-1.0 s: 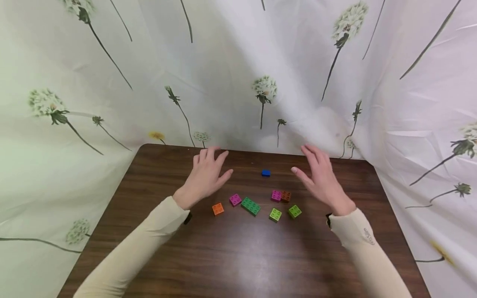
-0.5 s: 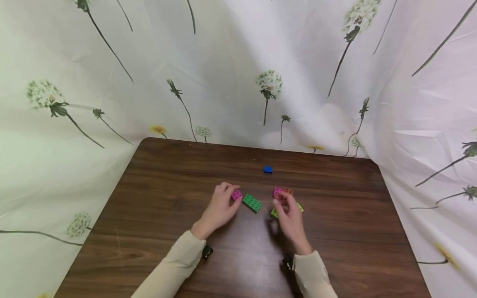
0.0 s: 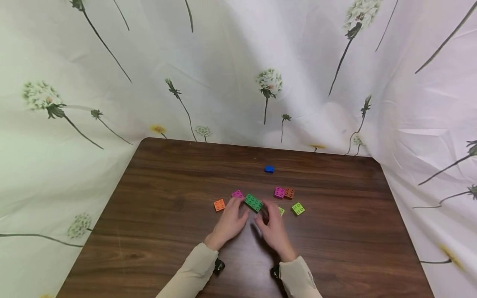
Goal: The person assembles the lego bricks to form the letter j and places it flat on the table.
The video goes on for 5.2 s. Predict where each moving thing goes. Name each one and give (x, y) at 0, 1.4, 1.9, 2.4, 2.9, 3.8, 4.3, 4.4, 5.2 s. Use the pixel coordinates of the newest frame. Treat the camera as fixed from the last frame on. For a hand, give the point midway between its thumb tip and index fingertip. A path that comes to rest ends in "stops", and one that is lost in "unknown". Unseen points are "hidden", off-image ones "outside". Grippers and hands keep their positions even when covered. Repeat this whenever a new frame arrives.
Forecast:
long green lego brick: (253, 203) (258, 206) (260, 208) (259, 212) stops
left hand: (237, 204) (243, 206) (247, 208) (246, 211) (246, 213) (236, 200) (233, 201) (233, 202) (236, 205)

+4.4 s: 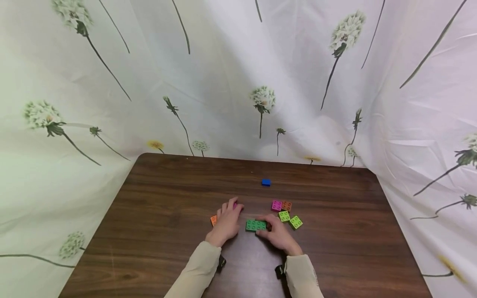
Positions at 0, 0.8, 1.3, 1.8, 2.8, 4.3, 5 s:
magenta square lego brick: (236, 205) (239, 213) (242, 218) (245, 221) stops
left hand: (230, 215) (233, 218) (235, 218) (240, 221) stops
right hand: (247, 225) (246, 226) (247, 225) (247, 226) (247, 226) (246, 226) (255, 222)

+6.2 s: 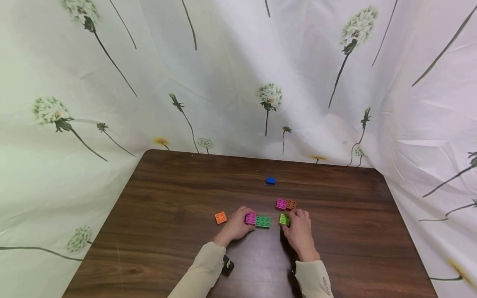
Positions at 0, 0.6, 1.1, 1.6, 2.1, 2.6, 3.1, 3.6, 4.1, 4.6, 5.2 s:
lime square lego brick: (284, 219) (278, 221) (275, 218) (272, 220) stops
right hand: (275, 219) (267, 219) (262, 217) (258, 219) (255, 220) (255, 217) (254, 217) (256, 216) (267, 212) (289, 217) (289, 221)

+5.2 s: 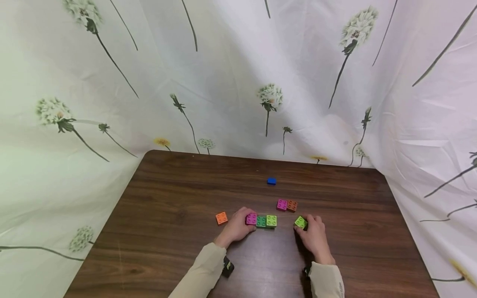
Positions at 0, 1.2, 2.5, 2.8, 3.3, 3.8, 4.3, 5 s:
lime square lego brick: (300, 222) (279, 217) (273, 217) stops
right hand: (290, 222) (267, 216) (260, 214) stops

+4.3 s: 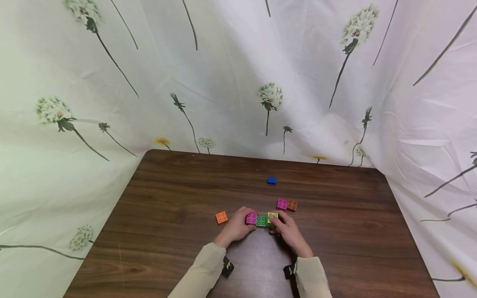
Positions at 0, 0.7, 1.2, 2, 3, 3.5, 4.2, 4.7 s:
brown square lego brick: (292, 204) (292, 204) (292, 204) (292, 204) (292, 206) (291, 214) (290, 210) (278, 215)
right hand: (260, 214) (259, 215) (259, 214) (260, 213) (280, 208) (279, 213) (277, 208) (266, 214)

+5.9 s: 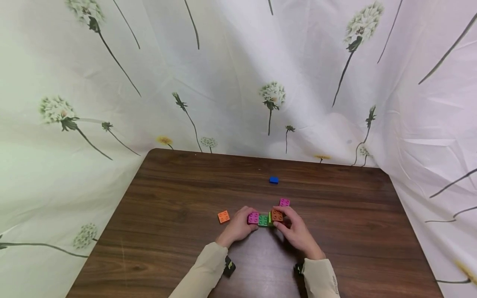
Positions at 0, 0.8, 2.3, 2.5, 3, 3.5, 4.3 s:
right hand: (264, 215) (264, 211) (263, 213) (263, 213) (263, 212) (263, 212) (275, 208)

